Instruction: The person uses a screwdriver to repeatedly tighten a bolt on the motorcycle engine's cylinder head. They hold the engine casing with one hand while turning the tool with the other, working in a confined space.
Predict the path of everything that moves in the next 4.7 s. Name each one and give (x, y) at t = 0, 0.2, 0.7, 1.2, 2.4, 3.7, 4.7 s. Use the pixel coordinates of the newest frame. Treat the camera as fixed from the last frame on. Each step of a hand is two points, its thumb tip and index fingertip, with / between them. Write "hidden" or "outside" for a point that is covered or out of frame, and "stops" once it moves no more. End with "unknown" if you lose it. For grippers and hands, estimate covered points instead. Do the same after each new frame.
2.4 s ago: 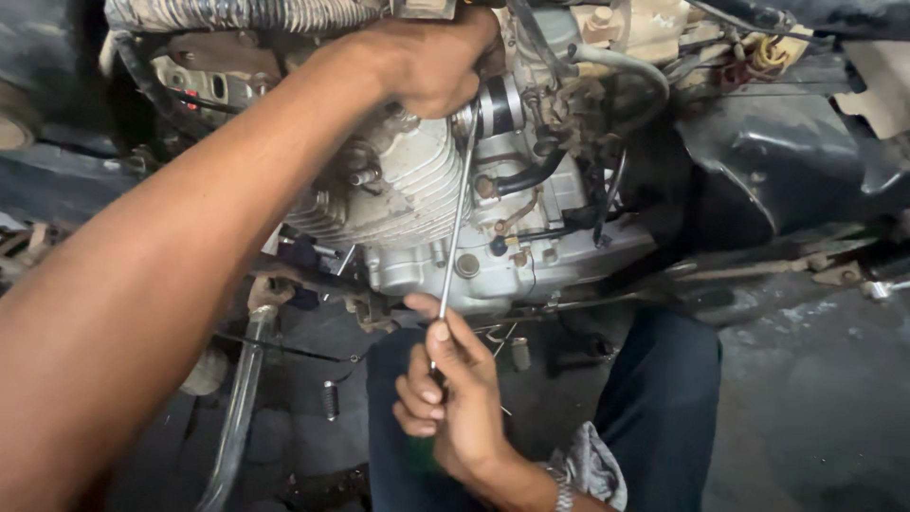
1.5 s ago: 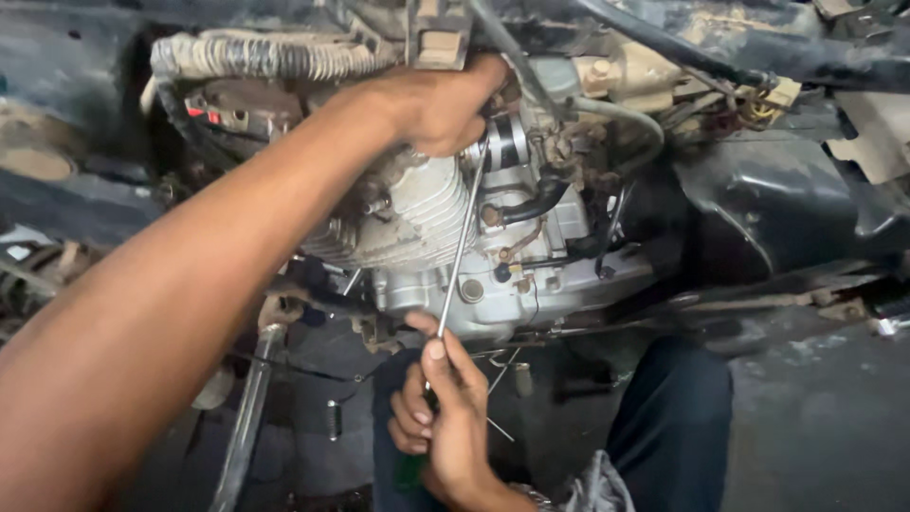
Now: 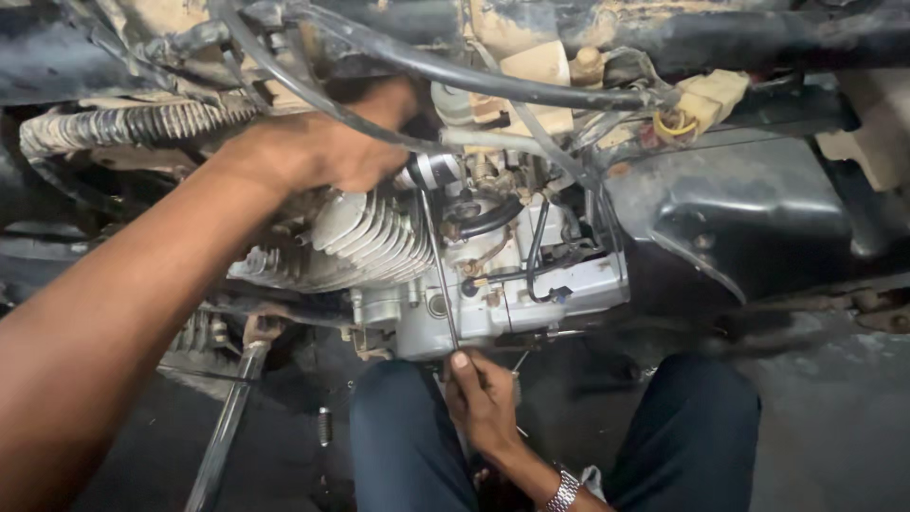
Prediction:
long green-handled screwdriver: (451, 321) (446, 323) (485, 337) (433, 414) (568, 319) (464, 360) (362, 362)
left hand: (417, 140)/(388, 157) (402, 142)/(377, 146) (398, 135)/(383, 118) (360, 157)/(364, 126) (323, 171)/(355, 153) (528, 225)/(486, 172) (466, 465)/(464, 411)
right hand: (458, 358)/(448, 386) (463, 346)/(451, 376) (487, 367)/(474, 404) (441, 421)/(450, 446) (564, 315)/(500, 306) (420, 385)/(427, 316) (288, 361)/(345, 323)

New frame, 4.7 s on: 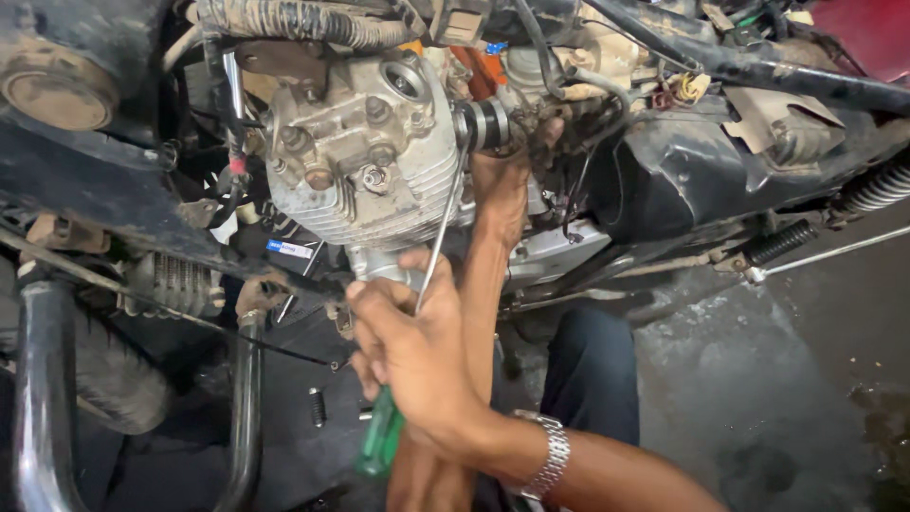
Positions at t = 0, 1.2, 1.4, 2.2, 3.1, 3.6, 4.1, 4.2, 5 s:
long green-handled screwdriver: (424, 293) (518, 311) (512, 300) (625, 302) (564, 316) (575, 316) (480, 344) (472, 346) (472, 328)
left hand: (479, 404)/(465, 363) (551, 154)/(540, 156) (551, 153)/(538, 151) (550, 158)/(540, 146) (540, 156)/(532, 132) (554, 158)/(547, 134) (529, 178)/(506, 180) (530, 180)/(521, 174) (531, 177)/(536, 151)
right hand: (358, 293)/(398, 263) (526, 334)/(496, 318) (519, 322)/(486, 310) (686, 294)/(649, 231) (590, 395)/(574, 285) (615, 380)/(596, 324) (494, 394)/(466, 381) (478, 388)/(448, 377) (481, 360)/(477, 412)

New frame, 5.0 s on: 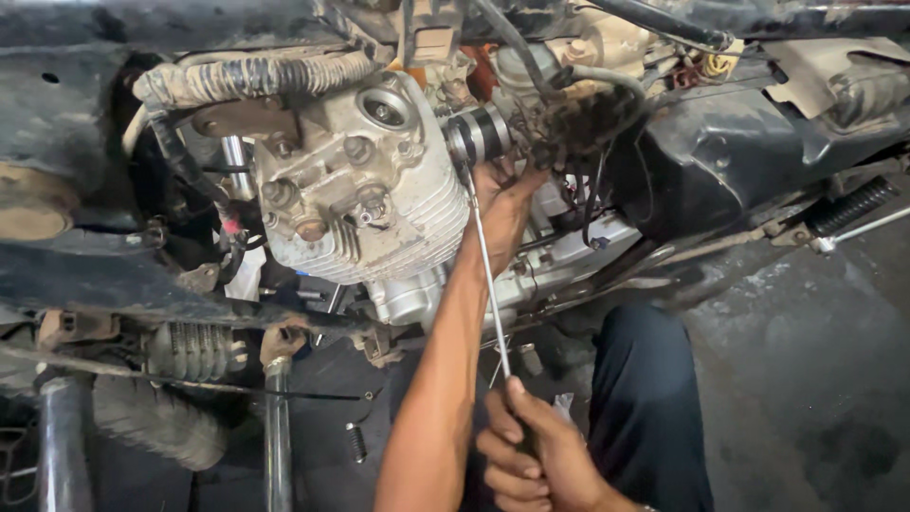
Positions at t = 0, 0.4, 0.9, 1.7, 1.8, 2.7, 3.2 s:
long green-handled screwdriver: (502, 346) (489, 352) (489, 344) (485, 344) (478, 344) (484, 336) (492, 330)
right hand: (515, 380)/(517, 436) (499, 380)/(493, 437) (487, 383)/(489, 440) (485, 384)/(494, 437) (479, 388)/(481, 438) (478, 375)/(476, 420) (487, 361)/(491, 401)

